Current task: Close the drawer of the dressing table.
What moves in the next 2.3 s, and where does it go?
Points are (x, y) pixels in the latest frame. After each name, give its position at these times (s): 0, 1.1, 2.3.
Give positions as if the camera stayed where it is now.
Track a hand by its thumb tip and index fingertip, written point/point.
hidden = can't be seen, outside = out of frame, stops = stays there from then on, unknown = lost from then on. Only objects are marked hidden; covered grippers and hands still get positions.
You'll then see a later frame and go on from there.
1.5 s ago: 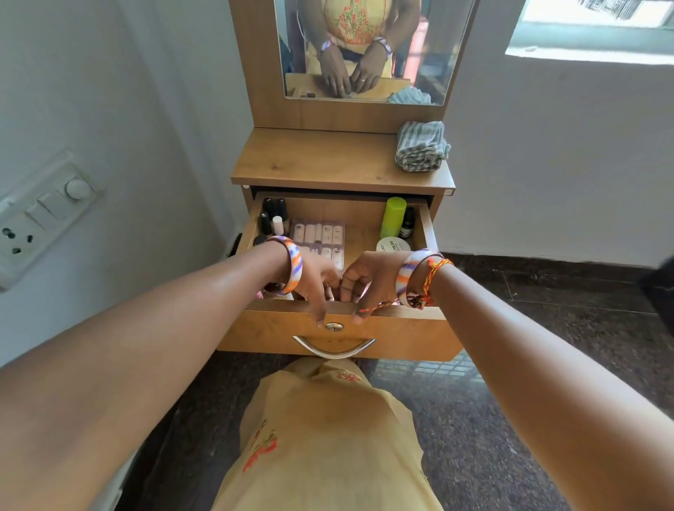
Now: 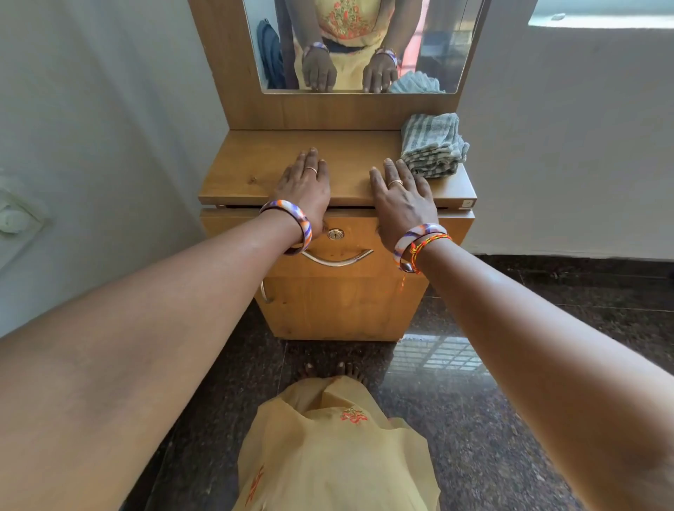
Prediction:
right hand: (388, 216)/(378, 158) (384, 223)/(379, 184) (381, 233)/(376, 196)

